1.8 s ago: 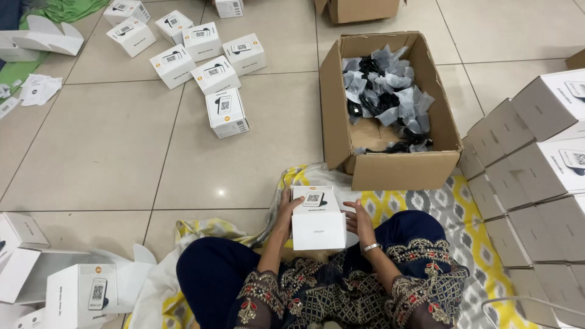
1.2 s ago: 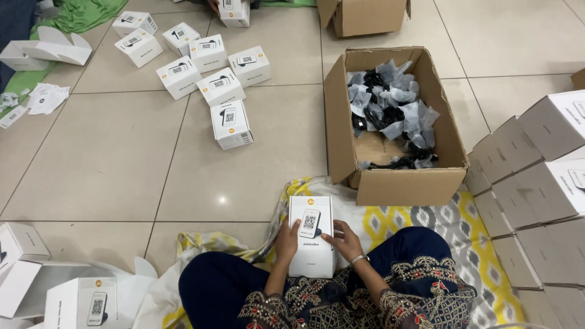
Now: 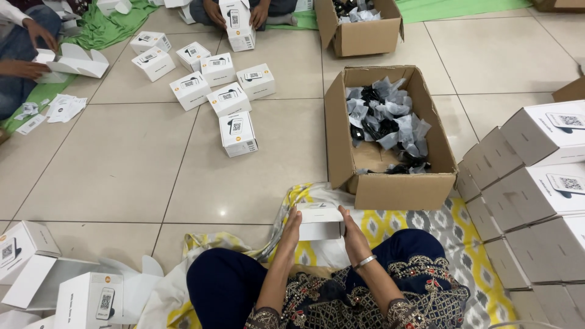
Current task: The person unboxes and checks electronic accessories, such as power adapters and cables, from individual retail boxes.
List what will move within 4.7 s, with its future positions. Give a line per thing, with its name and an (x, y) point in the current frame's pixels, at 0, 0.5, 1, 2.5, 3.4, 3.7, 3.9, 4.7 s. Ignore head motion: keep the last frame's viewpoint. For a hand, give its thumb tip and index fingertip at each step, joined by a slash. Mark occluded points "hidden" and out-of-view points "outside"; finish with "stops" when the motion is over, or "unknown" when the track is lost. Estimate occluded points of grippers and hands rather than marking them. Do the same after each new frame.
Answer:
white JioVoiceBox retail box: (320, 221) (318, 217) (342, 199) (566, 176) stops
white JioVoiceBox retail box: (238, 134) (238, 134) (238, 134) (238, 134) (237, 130) (252, 129) (284, 149) (320, 218)
left hand: (300, 211)/(292, 207) (305, 227)/(296, 201) (341, 224)/(333, 191) (357, 211)/(350, 185) (259, 131)/(225, 130) (263, 141)/(235, 135) (286, 165)/(260, 146) (308, 249)/(306, 204)
right hand: (347, 212)/(338, 207) (330, 223)/(342, 198) (361, 235)/(375, 204) (377, 195)/(386, 183) (300, 216)/(288, 183) (298, 216)/(288, 181) (299, 204)/(289, 189) (347, 225)/(339, 219)

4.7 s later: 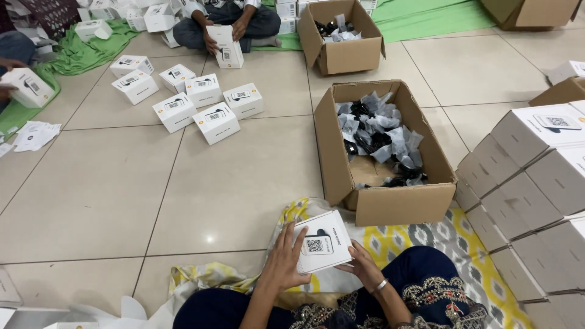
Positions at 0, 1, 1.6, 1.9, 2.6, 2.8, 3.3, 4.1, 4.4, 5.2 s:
white JioVoiceBox retail box: (320, 241) (311, 244) (325, 236) (334, 236) (326, 240) (330, 242) (318, 250) stops
left hand: (309, 277)/(304, 226) (291, 238)/(277, 233) (290, 232)/(287, 224) (328, 276)/(320, 230) (309, 245)/(306, 242) (315, 254)/(316, 246) (290, 232)/(295, 225) (297, 240)/(294, 229) (298, 239)/(293, 228) (299, 245)/(291, 231)
right hand: (350, 247)/(340, 240) (334, 255)/(345, 248) (348, 255)/(343, 255) (343, 258)/(338, 256) (334, 274)/(327, 246) (331, 281)/(325, 261) (336, 292)/(325, 279) (329, 258)/(313, 233) (329, 263)/(316, 234) (320, 277)/(319, 270)

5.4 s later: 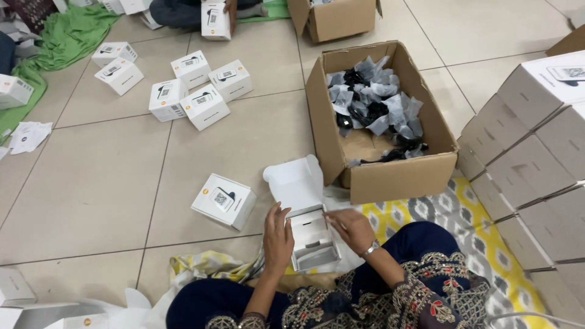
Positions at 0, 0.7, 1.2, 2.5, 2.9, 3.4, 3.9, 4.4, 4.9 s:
white JioVoiceBox retail box: (309, 234) (305, 219) stops
coiled black cable: hidden (373, 111) (369, 114) (408, 163) (407, 176) (378, 187) (359, 187) (309, 213) hidden
plastic-wrapped power adapter: hidden hidden hidden hidden hidden hidden (335, 138) (270, 208) (293, 212)
left hand: (288, 220)/(285, 207) (372, 131)/(370, 119) (372, 140)/(373, 120) (403, 132)/(397, 147) (375, 138)/(371, 123) (367, 159)/(361, 139) (345, 133)/(342, 131) (273, 206)/(275, 197) (297, 207)/(287, 195)
right hand: (329, 221)/(327, 215) (421, 160)/(415, 156) (414, 164)/(408, 161) (411, 164)/(406, 161) (403, 166)/(402, 170) (369, 190)/(370, 194) (355, 192)/(361, 187) (314, 219)/(309, 209) (300, 230)/(303, 210)

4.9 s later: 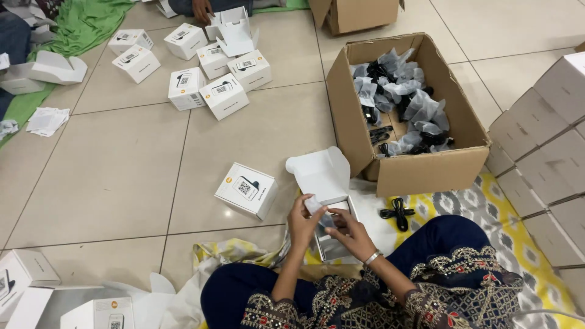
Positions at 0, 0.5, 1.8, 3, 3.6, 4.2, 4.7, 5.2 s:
plastic-wrapped power adapter: (319, 212) (332, 228) (332, 219) (335, 223) hidden hidden hidden hidden
left hand: (324, 207)/(313, 194) (331, 213)/(333, 210) (318, 232)/(320, 227) (321, 224)/(320, 219) (321, 221)/(313, 210) (319, 206)/(307, 190) (316, 204)/(307, 199) (296, 190)/(310, 188)
right hand: (327, 231)/(330, 210) (336, 239)/(335, 210) (340, 229)/(335, 209) (334, 241)/(333, 214) (330, 217)/(334, 203) (338, 232)/(338, 198) (343, 226)/(331, 202) (337, 227)/(329, 201)

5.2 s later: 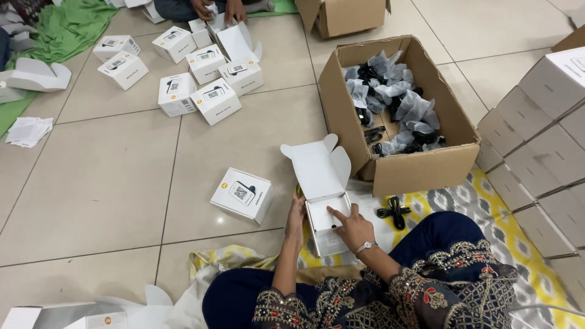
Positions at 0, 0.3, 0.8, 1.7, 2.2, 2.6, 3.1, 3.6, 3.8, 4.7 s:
white JioVoiceBox retail box: (329, 219) (328, 225) (330, 227) (330, 219) (335, 231) (333, 226) (328, 202) (328, 201) (328, 202) (353, 182)
left hand: (294, 197)/(307, 194) (291, 198)/(302, 195) (288, 199)/(305, 186) (298, 204)/(303, 198) (316, 223)/(296, 203) (315, 216)/(303, 207) (298, 200)/(302, 190) (299, 197)/(298, 191) (293, 197)/(300, 193) (344, 214)/(315, 176)
right hand: (337, 233)/(328, 207) (338, 237)/(326, 213) (344, 239)/(348, 232) (368, 202)/(358, 199) (350, 227)/(348, 215) (361, 214)/(348, 215) (363, 193)/(352, 191) (363, 187)/(356, 189) (362, 182)/(355, 189) (360, 218)/(372, 178)

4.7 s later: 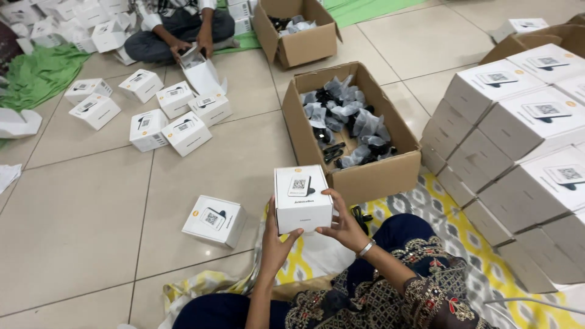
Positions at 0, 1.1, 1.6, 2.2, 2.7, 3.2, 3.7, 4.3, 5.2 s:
white JioVoiceBox retail box: (302, 198) outside outside hidden hidden hidden hidden hidden hidden
white JioVoiceBox retail box: (214, 221) (214, 221) (214, 221) (221, 219) (223, 205) (227, 194) (230, 204) (268, 220) (294, 239)
left hand: (301, 230)/(271, 196) (564, 197)/(555, 153) (414, 196)/(405, 166) (212, 222)/(203, 223) (221, 212)/(212, 210) (222, 206)/(214, 207) (228, 210)/(219, 210) (259, 219)/(237, 223) (279, 234)/(260, 240)
right hand: (317, 232)/(324, 193) outside (452, 180)/(472, 163) (260, 261)/(256, 234) (241, 234)/(248, 194) (238, 226)/(224, 193) (247, 222)/(210, 194) (263, 237)/(275, 197) (319, 250)/(322, 257)

